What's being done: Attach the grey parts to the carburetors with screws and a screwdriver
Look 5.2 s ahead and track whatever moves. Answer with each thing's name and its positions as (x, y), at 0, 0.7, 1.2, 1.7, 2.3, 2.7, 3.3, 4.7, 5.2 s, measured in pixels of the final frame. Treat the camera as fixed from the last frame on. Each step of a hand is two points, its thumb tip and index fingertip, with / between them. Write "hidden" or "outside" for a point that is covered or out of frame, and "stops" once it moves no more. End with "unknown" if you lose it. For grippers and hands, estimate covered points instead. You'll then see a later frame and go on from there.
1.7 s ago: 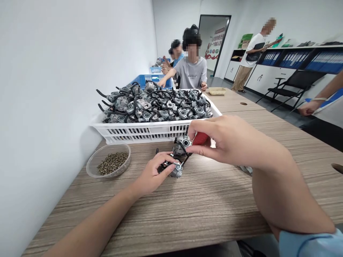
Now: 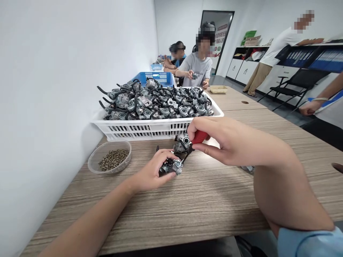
left hand: (174, 174)/(179, 160) (174, 175)/(178, 160) (175, 175)/(179, 160) (175, 173)/(175, 155) (174, 171)/(175, 158) (175, 172)/(175, 156) (174, 175)/(172, 155) (172, 177)/(160, 162) (172, 180)/(159, 162)
right hand: (194, 146)/(194, 142) (188, 148)/(193, 137) (196, 149)/(190, 142) (194, 148)/(193, 142) (188, 142)/(198, 139) (192, 142)/(194, 135) (194, 149)/(192, 142) (192, 142)/(194, 139) (196, 145)/(201, 145)

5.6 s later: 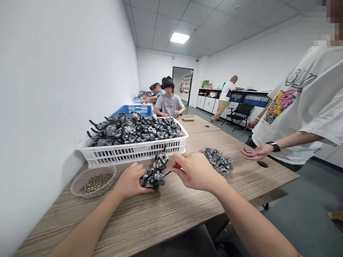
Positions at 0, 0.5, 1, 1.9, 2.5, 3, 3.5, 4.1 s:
red-handled screwdriver: (173, 169) (170, 162) (168, 163) (190, 163) (194, 175) (189, 183) (189, 183) (175, 172)
carburetor with black hose: (154, 178) (154, 176) (153, 177) (155, 177) (156, 182) (158, 185) stops
left hand: (154, 191)/(143, 180) (150, 186)/(143, 180) (149, 186)/(143, 181) (150, 188)/(142, 183) (146, 190)/(142, 185) (147, 189)/(146, 185) (156, 196)/(150, 182) (154, 192)/(152, 181)
right hand: (174, 168)/(176, 166) (170, 162)/(172, 160) (167, 161)/(169, 160) (190, 159)/(193, 161) (196, 175)/(194, 173) (191, 188)/(187, 187) (190, 189)/(187, 186) (175, 176)/(172, 178)

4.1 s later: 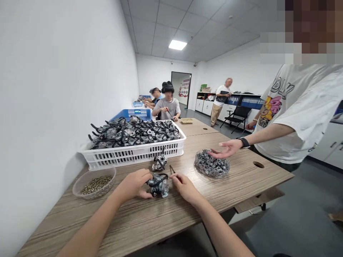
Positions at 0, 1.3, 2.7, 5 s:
red-handled screwdriver: (174, 173) (174, 177) (180, 183) (145, 191)
carburetor with black hose: (159, 186) (160, 185) (168, 189) (125, 213)
left hand: (153, 193)/(151, 182) (153, 190)/(153, 181) (157, 184)/(158, 181) (135, 207)/(127, 200)
right hand: (174, 177)/(171, 179) (168, 180)/(170, 181) (175, 184)/(175, 191) (139, 199)/(138, 199)

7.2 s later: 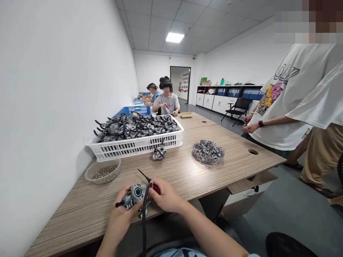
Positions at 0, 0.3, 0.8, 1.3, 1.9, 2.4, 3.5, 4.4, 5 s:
red-handled screwdriver: (152, 184) (152, 185) (152, 182) (154, 178) (157, 178) (158, 179) (156, 180) stops
right hand: (148, 189)/(152, 192) (148, 189)/(151, 193) (149, 182)/(154, 192) (152, 177)/(154, 186) (152, 180)/(153, 185) (151, 184)/(154, 183) (152, 183)/(150, 177) (151, 186)/(149, 185) (152, 186)/(151, 186)

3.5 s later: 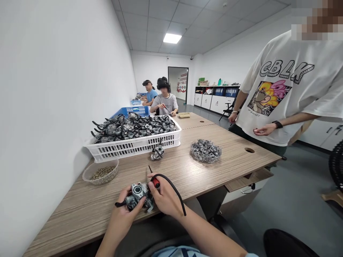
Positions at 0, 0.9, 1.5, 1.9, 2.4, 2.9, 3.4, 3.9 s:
red-handled screwdriver: (154, 179) (153, 182) (153, 181) (153, 182) (153, 183) (160, 178) (225, 157) (264, 149)
carburetor with black hose: (138, 196) (139, 197) (139, 197) (139, 197) (139, 198) (147, 195) (210, 164) (247, 149)
left hand: (143, 197)/(137, 187) (143, 198)/(138, 187) (143, 198)/(138, 186) (143, 197)/(138, 187) (143, 197)/(138, 186) (149, 199)/(143, 186) (148, 199)/(143, 189) (149, 198)/(145, 191)
right hand: (150, 182)/(148, 176) (149, 185)/(147, 185) (150, 185)/(149, 186) (152, 188)/(148, 185) (150, 188)/(148, 185) (160, 183)/(155, 185) (222, 160)/(219, 157) (258, 146)/(264, 145)

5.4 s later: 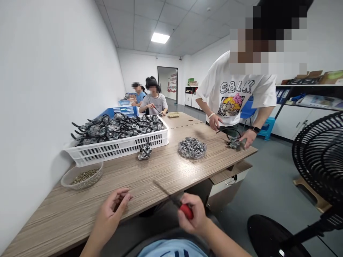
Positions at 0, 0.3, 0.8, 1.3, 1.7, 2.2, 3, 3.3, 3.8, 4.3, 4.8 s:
red-handled screwdriver: (178, 203) (160, 226) (158, 225) (159, 223) (159, 225) (157, 225) (158, 218) (158, 214) (157, 214) (157, 218) (167, 207)
left hand: (129, 195)/(128, 191) (128, 199)/(133, 196) (136, 207)/(139, 211) (137, 207)/(140, 210) (137, 208)/(140, 210) (139, 209)/(141, 211) (139, 210)/(140, 207) (138, 208)/(138, 205) (138, 207)/(138, 207) (137, 207)/(139, 207) (135, 201)/(139, 199)
right hand: (175, 218)/(179, 207) (162, 237)/(162, 227) (162, 237)/(161, 225) (163, 236)/(161, 224) (163, 235)/(160, 222) (161, 236)/(158, 222) (162, 225)/(161, 215) (163, 222)/(161, 212) (163, 222)/(160, 212) (161, 227)/(158, 220) (169, 209)/(168, 207)

